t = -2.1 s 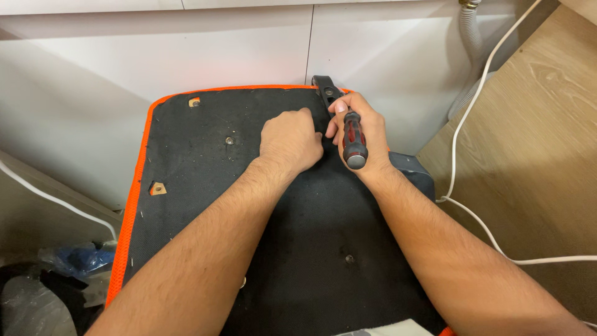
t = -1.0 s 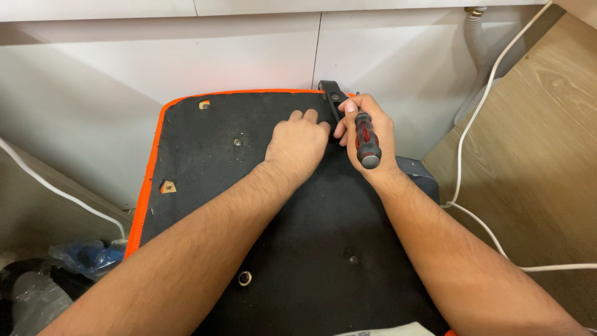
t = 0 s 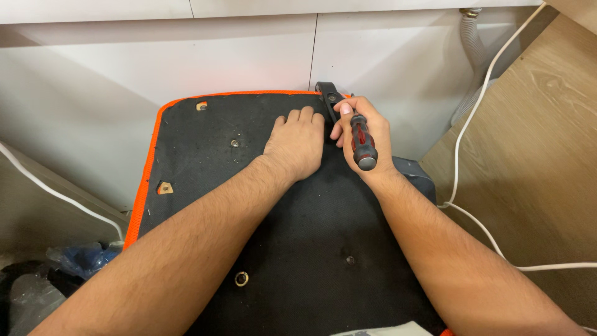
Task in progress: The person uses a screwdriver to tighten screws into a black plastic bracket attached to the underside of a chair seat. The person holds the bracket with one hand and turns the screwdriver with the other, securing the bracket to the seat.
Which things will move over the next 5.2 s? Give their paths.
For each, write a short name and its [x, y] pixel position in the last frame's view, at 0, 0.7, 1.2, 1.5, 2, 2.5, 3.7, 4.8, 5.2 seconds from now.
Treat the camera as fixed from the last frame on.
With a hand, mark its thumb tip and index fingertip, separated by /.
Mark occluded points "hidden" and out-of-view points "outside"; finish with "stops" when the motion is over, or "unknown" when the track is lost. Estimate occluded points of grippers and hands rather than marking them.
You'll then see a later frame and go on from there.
red and black screwdriver: [360, 131] [361, 131] [380, 118] [387, 116] [389, 124] [386, 113] [381, 97] [392, 126] [397, 132]
small black screw: hidden hidden [324, 136] [323, 134] [311, 126] [298, 118] hidden [317, 129] [322, 140]
left hand: [311, 143]/[312, 127] [309, 142]/[309, 124] [312, 142]/[315, 133] [322, 151]/[314, 129] [325, 144]/[323, 138] [293, 120]/[294, 110] [284, 144]/[296, 139] [321, 134]/[322, 120] [324, 142]/[327, 135]
right hand: [342, 103]/[336, 112] [343, 104]/[336, 110] [349, 103]/[336, 110] [353, 100]/[337, 112] [363, 97]/[338, 107] [352, 100]/[334, 127] [361, 87]/[359, 93] [378, 105]/[367, 113] [387, 108]/[381, 120]

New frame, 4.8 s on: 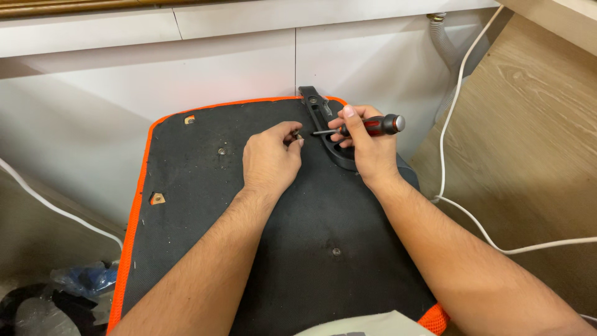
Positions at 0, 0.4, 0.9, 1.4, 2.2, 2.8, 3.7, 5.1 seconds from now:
red and black screwdriver: [366, 127] [370, 132] [369, 135] [369, 132] [360, 142] [356, 143] [361, 146] [368, 143]
small black screw: [296, 135] [302, 145] [312, 149] [305, 147] [302, 148] [300, 145] [304, 139] [305, 143]
left hand: [300, 140]/[300, 127] [304, 148]/[307, 140] [315, 153]/[316, 146] [309, 149]/[310, 142] [304, 152]/[307, 145] [302, 148]/[300, 142] [307, 142]/[306, 139] [306, 144]/[306, 138]
right hand: [349, 108]/[341, 116] [358, 110]/[355, 122] [354, 113]/[353, 122] [353, 110]/[356, 118] [343, 123]/[345, 132] [340, 125]/[342, 131] [343, 129]/[345, 129] [360, 119]/[358, 125]

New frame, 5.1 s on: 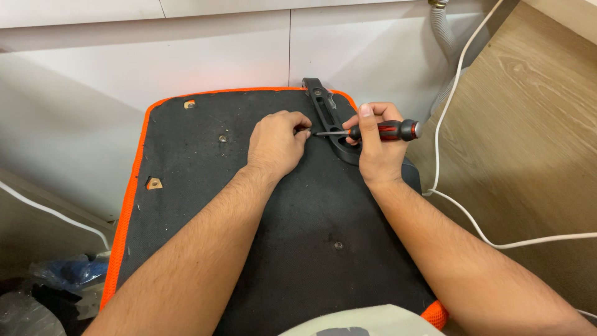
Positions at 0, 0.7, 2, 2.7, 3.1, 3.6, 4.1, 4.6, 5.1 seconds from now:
red and black screwdriver: [371, 132] [371, 133] [362, 97] [357, 92] [357, 92] [356, 88] [353, 90] [332, 80] [341, 82]
right hand: [364, 106]/[361, 113] [363, 110]/[360, 113] [336, 83]/[346, 91] [335, 95]/[341, 83] [330, 102]/[340, 91] [328, 104]/[335, 98] [321, 106]/[325, 102] [308, 107]/[309, 109] [314, 110]/[313, 112]

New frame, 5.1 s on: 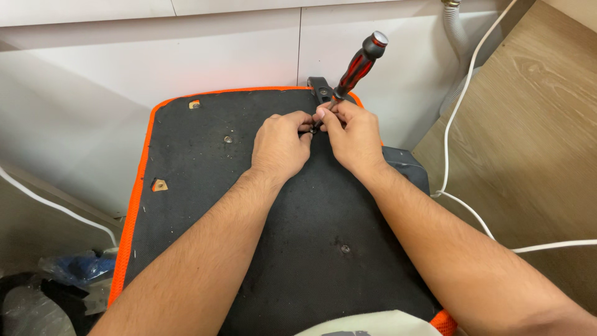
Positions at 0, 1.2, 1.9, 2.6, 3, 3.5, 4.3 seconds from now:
red and black screwdriver: [348, 82] [350, 93] [335, 78] [340, 86] [347, 90] [337, 79] [338, 84]
right hand: [320, 110]/[320, 113] [321, 114]/[319, 120] [312, 113]/[318, 116] [311, 115]/[316, 122] [314, 108]/[312, 123] [315, 111]/[317, 122] [313, 114]/[321, 128]

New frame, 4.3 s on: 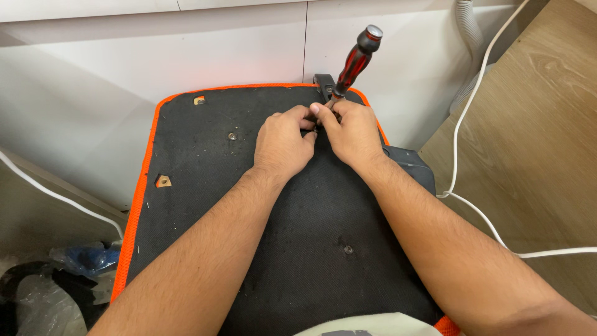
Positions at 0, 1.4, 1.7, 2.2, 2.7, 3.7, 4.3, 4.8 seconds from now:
left hand: [312, 134]/[312, 121] [314, 135]/[313, 121] [314, 135]/[313, 121] [314, 135]/[312, 121] [314, 136]/[313, 120] [317, 135]/[317, 122] [322, 139]/[321, 130] [322, 138]/[320, 135]
right hand: [319, 109]/[327, 124] [322, 112]/[326, 97] [323, 112]/[333, 101] [327, 112]/[330, 91] [318, 110]/[326, 109] [320, 104]/[326, 113] [316, 107]/[328, 120] [317, 109]/[324, 115]

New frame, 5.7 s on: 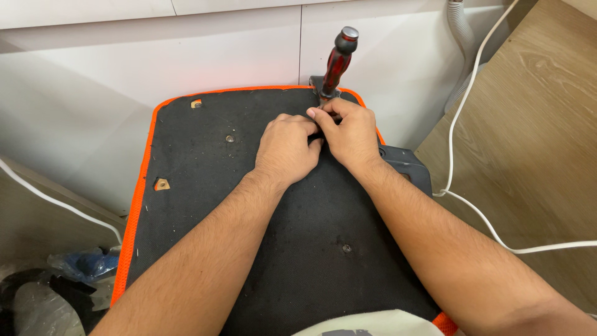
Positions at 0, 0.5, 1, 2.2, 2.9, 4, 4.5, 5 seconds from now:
red and black screwdriver: [332, 78] [326, 78] [331, 79] [329, 77] [342, 79] [344, 86] stops

